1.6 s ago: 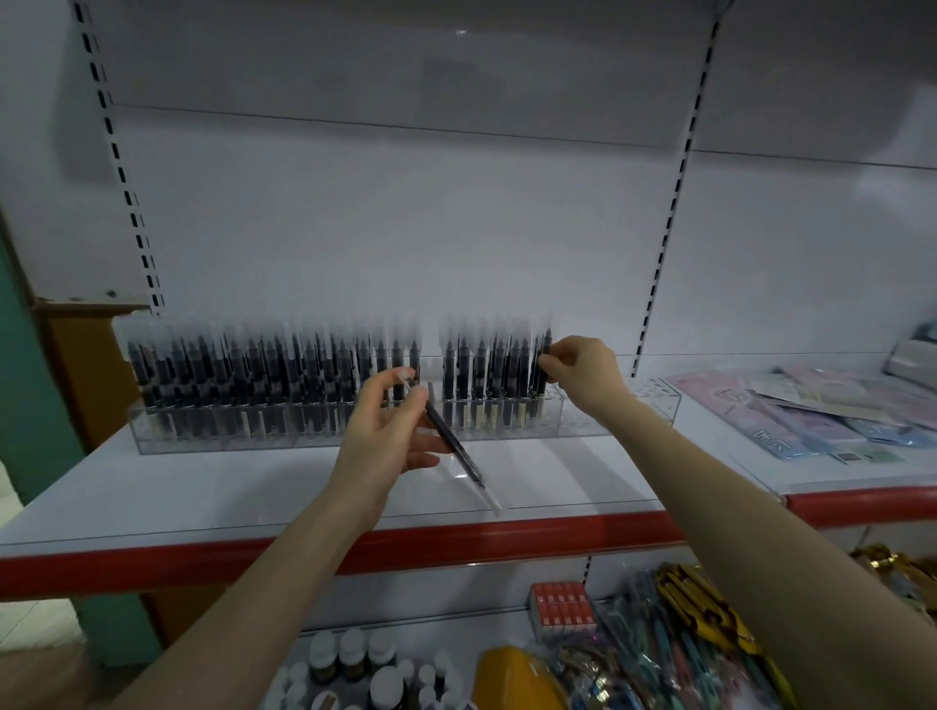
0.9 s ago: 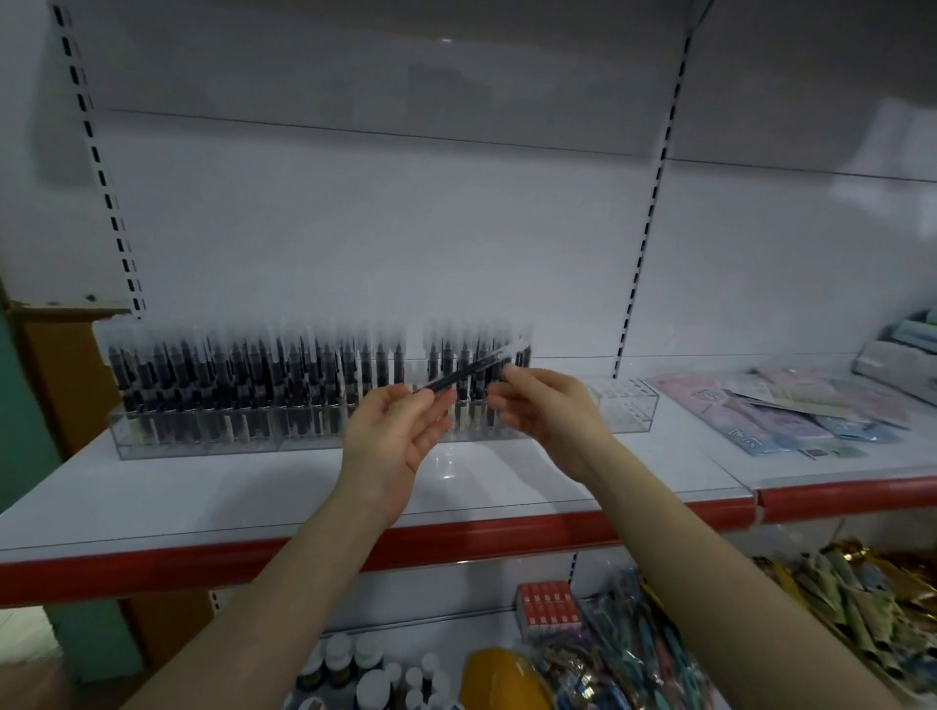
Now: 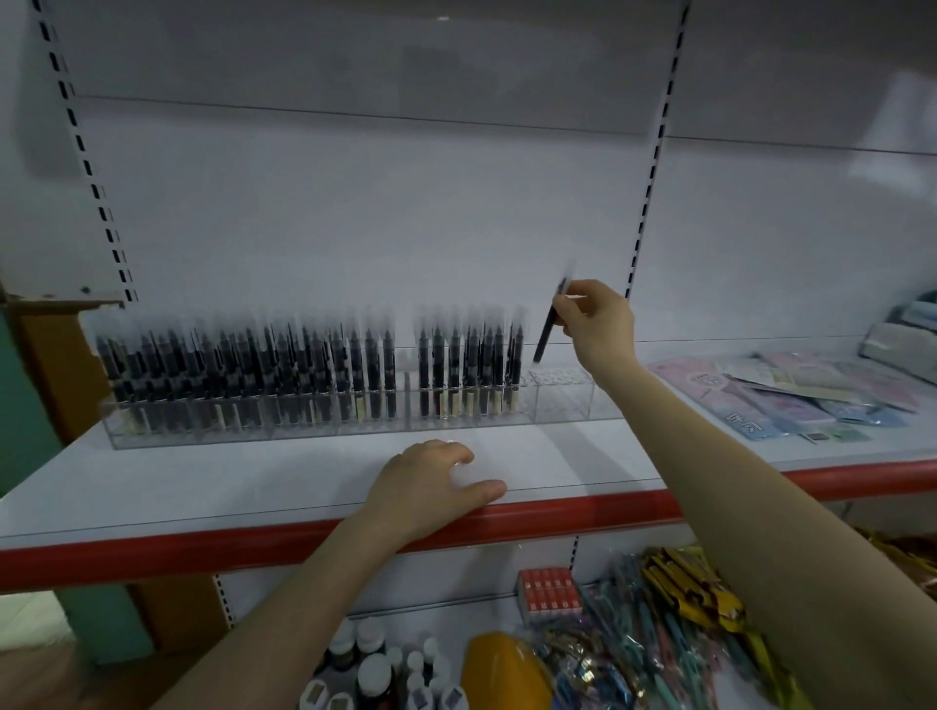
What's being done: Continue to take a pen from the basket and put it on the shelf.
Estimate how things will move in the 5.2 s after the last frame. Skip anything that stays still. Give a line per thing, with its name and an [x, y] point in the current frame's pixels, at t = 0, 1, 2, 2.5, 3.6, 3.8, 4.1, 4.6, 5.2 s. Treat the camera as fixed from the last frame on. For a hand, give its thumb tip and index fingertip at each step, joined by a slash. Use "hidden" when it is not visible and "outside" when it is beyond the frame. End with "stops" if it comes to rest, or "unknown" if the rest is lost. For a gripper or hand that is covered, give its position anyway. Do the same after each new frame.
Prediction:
black pen with clear cap: [553, 313] [526, 355] hidden hidden hidden hidden hidden hidden hidden
black pen with clear cap: hidden hidden hidden hidden outside outside [465, 662] [535, 435] [540, 330]
black pen with clear cap: hidden hidden hidden hidden outside outside [413, 635] [409, 427] [417, 378]
black pen with clear cap: hidden hidden hidden hidden outside outside [406, 633] [394, 425] [404, 375]
black pen with clear cap: hidden hidden hidden hidden outside outside [399, 631] [378, 426] [390, 376]
left hand: [501, 478]/[476, 446] [504, 476]/[479, 454] outside outside outside outside outside [403, 483]/[414, 498] [410, 416]/[423, 418]
right hand: [563, 297]/[558, 291] [534, 335]/[529, 334] [470, 709]/outside outside outside outside [473, 684]/[480, 664] [532, 428]/[534, 421] [545, 314]/[548, 306]

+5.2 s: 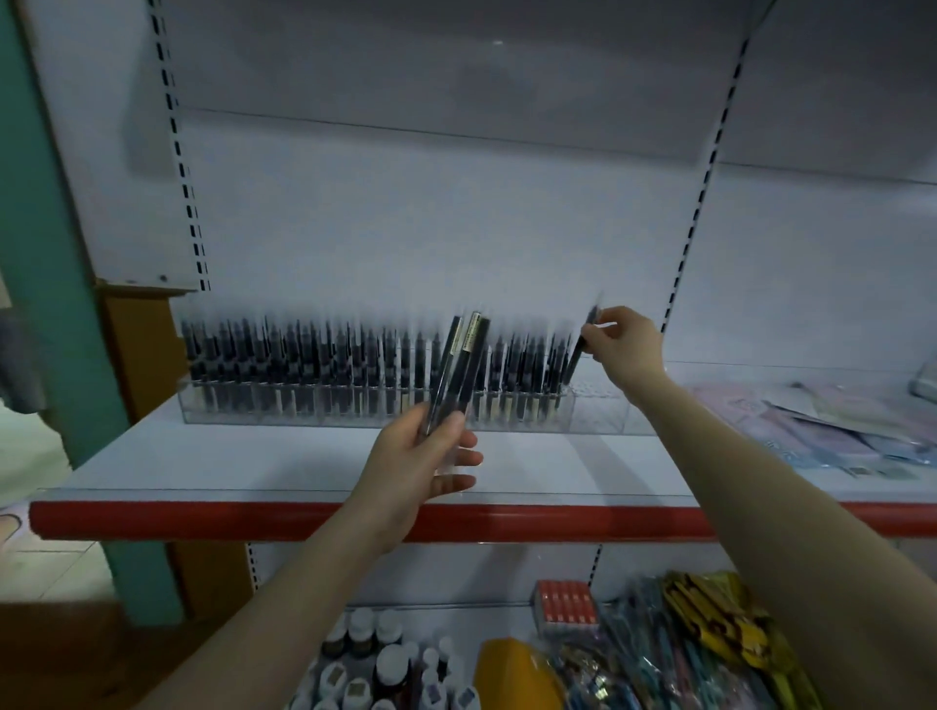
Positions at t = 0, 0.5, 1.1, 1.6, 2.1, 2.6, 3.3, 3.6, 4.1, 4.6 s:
black pen with clear cap: [468, 378] [474, 370] [492, 375] [535, 378] [528, 395] [595, 336] [580, 341] [572, 366] [574, 371] hidden
black pen with clear cap: [457, 375] [462, 370] [454, 372] [475, 369] [484, 360] [479, 381] [487, 392] [495, 392] [500, 403] [556, 391]
black pen with clear cap: [444, 375] [448, 370] [442, 371] [460, 372] [474, 365] [457, 380] [457, 386] [463, 386] [459, 385] [514, 373]
left hand: [460, 413]/[471, 416] [464, 413]/[477, 413] [477, 413]/[479, 416] [505, 425]/[495, 417] [504, 389]/[516, 399] [477, 408]/[486, 404] [482, 424]/[481, 409] [485, 428]/[486, 412] [482, 429]/[481, 411] [527, 383]/[540, 394]
right hand: [588, 327]/[591, 320] [575, 343]/[578, 341] [586, 341]/[588, 335] [536, 347]/[532, 365] [539, 389]/[532, 378] [601, 327]/[604, 316] [586, 332]/[585, 326] [577, 358]/[579, 351] [583, 357]/[592, 345] [569, 379]/[564, 367]

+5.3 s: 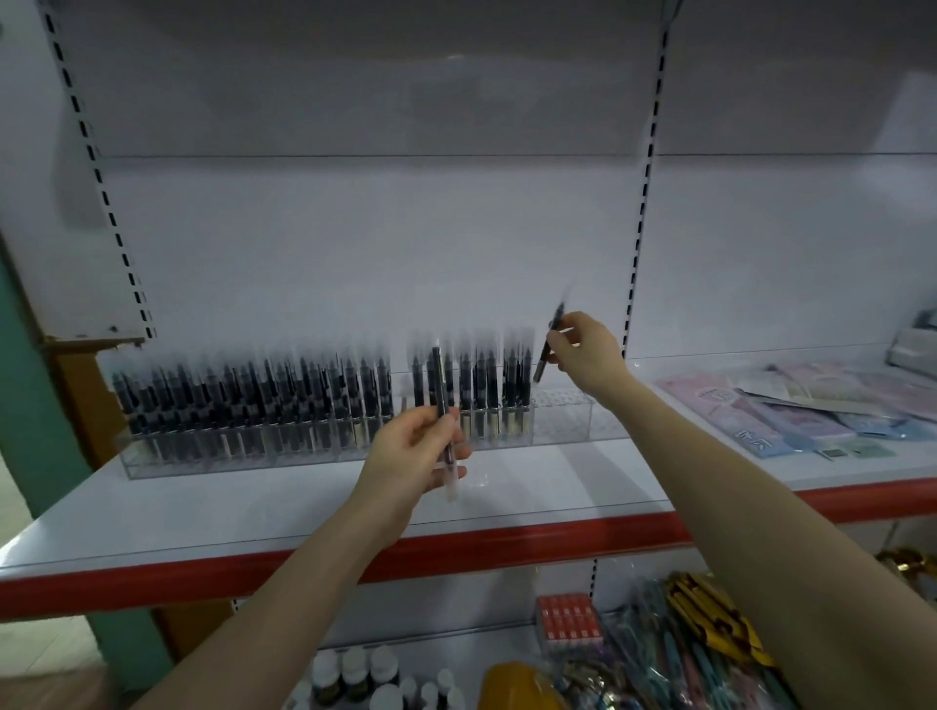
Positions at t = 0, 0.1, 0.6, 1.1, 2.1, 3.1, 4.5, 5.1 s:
black pen with clear cap: [550, 338] [547, 343] [537, 368] [535, 375] hidden hidden hidden hidden
black pen with clear cap: [444, 414] [444, 414] [445, 418] [441, 420] [516, 385] [539, 373] hidden hidden
left hand: [454, 414]/[466, 425] [454, 418]/[465, 420] [455, 424]/[458, 402] [461, 425]/[421, 361] [478, 420]/[463, 423] [508, 516]/[491, 499] outside outside
right hand: [554, 331]/[551, 326] [550, 335]/[548, 334] [542, 357]/[537, 358] [538, 370]/[541, 364] [538, 364]/[535, 368] [538, 352]/[545, 345] outside outside

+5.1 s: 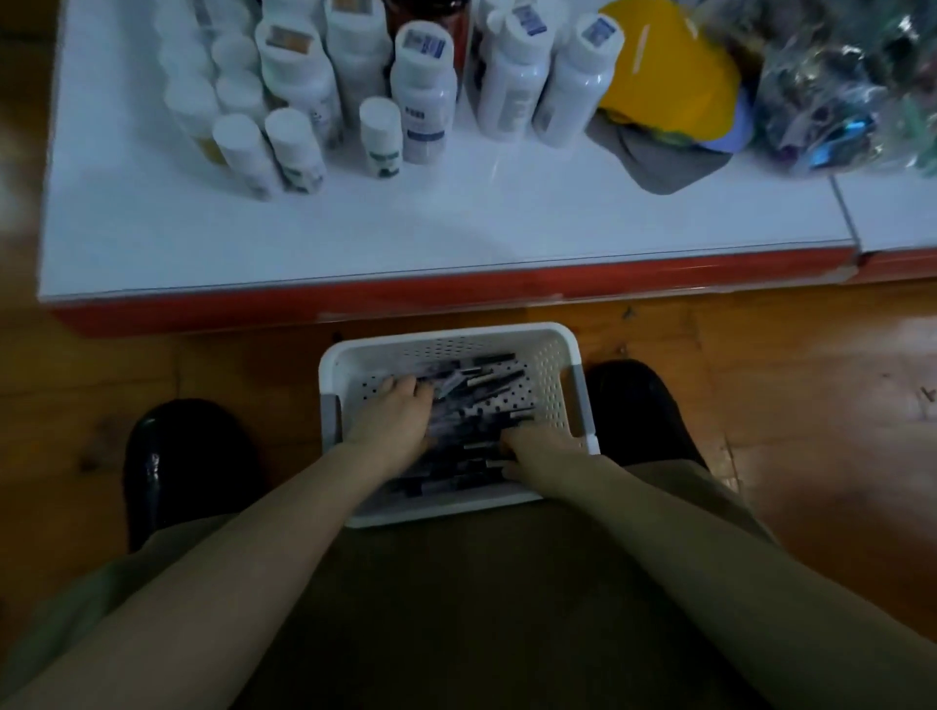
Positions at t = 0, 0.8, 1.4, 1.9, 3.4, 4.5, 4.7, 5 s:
left hand: [436, 433]/[430, 381] [468, 390]/[466, 395] unknown
right hand: [507, 463]/[508, 449] [653, 374]/[646, 370] unknown

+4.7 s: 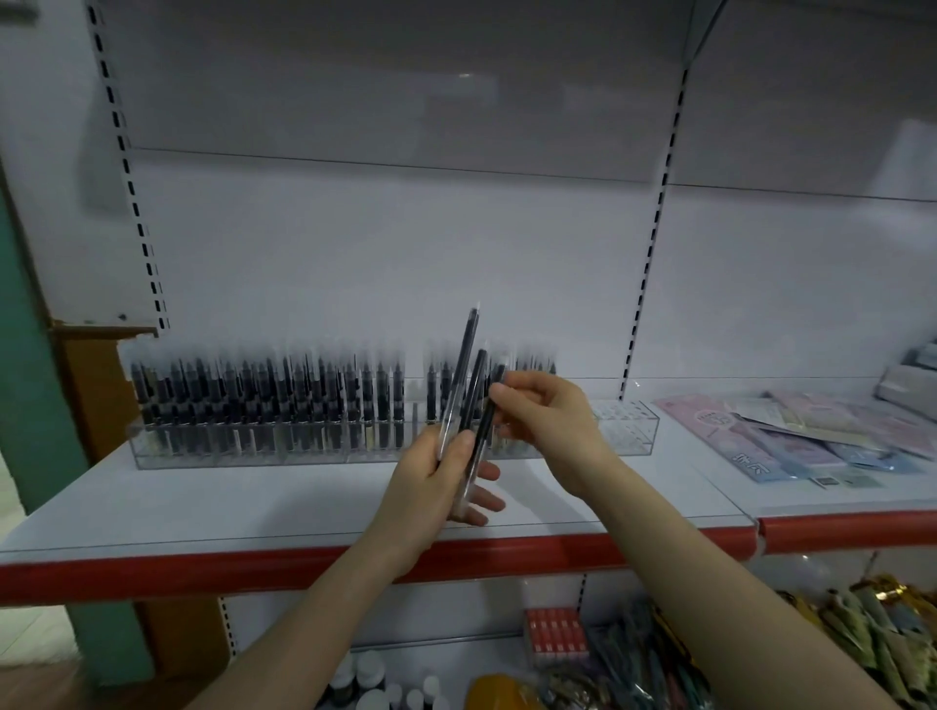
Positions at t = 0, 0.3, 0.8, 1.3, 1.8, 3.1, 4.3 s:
black pen with clear cap: [483, 429] [498, 416] [502, 421] [588, 365] [572, 352] [557, 394] hidden
black pen with clear cap: [468, 403] [462, 400] [464, 395] [456, 398] [472, 387] [492, 402] [557, 368]
black pen with clear cap: [460, 378] [458, 378] [449, 373] [450, 370] [458, 361] [474, 365] [480, 372]
left hand: [471, 431]/[480, 437] [467, 430]/[471, 452] [466, 416]/[476, 435] [455, 414]/[469, 428] [466, 402]/[478, 418] [484, 414]/[493, 414] [477, 423]/[491, 414]
right hand: [490, 387]/[493, 383] [514, 374]/[532, 357] [524, 405]/[523, 396] [590, 356]/[591, 344] [574, 345]/[575, 337] [578, 364]/[576, 355] [555, 390]/[554, 381]

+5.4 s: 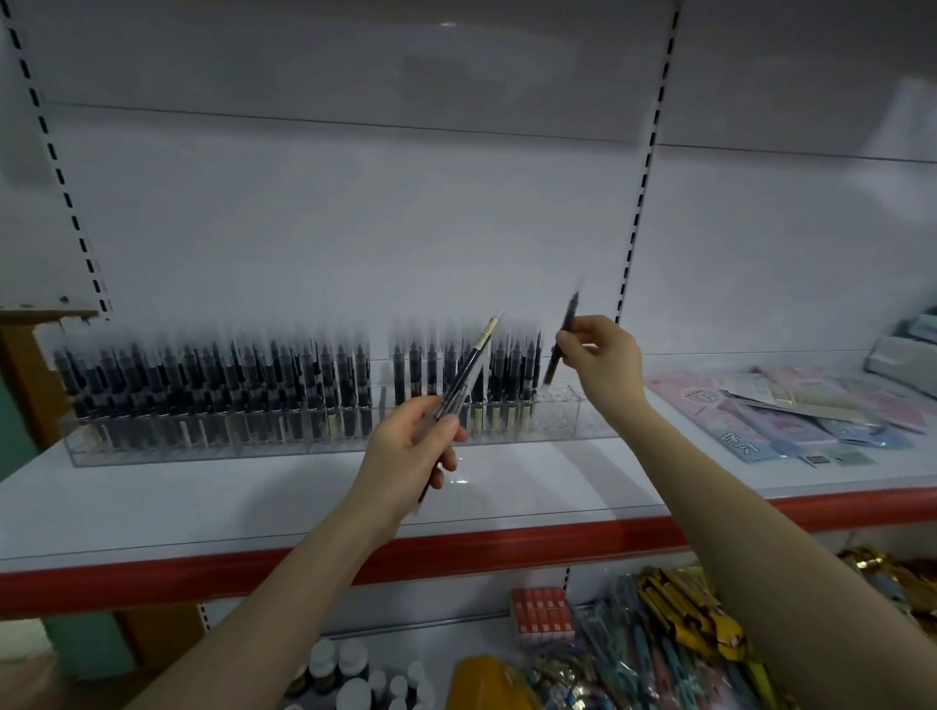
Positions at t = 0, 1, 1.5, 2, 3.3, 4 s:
black pen with clear cap: [564, 334] [539, 375] hidden hidden hidden hidden
black pen with clear cap: [447, 432] [443, 425] [466, 406] [573, 336] [547, 370] hidden
black pen with clear cap: [463, 375] [449, 374] [452, 375] [452, 392] [437, 431] [506, 431]
left hand: [449, 419]/[451, 395] [444, 417]/[454, 407] [447, 410]/[459, 409] [429, 418]/[430, 408] [434, 405]/[430, 387] [515, 402]/[501, 390]
right hand: [562, 334]/[562, 325] [547, 359]/[556, 347] [486, 352]/[487, 358] [600, 284]/[590, 296] [547, 336]/[546, 338] [497, 367]/[505, 382]

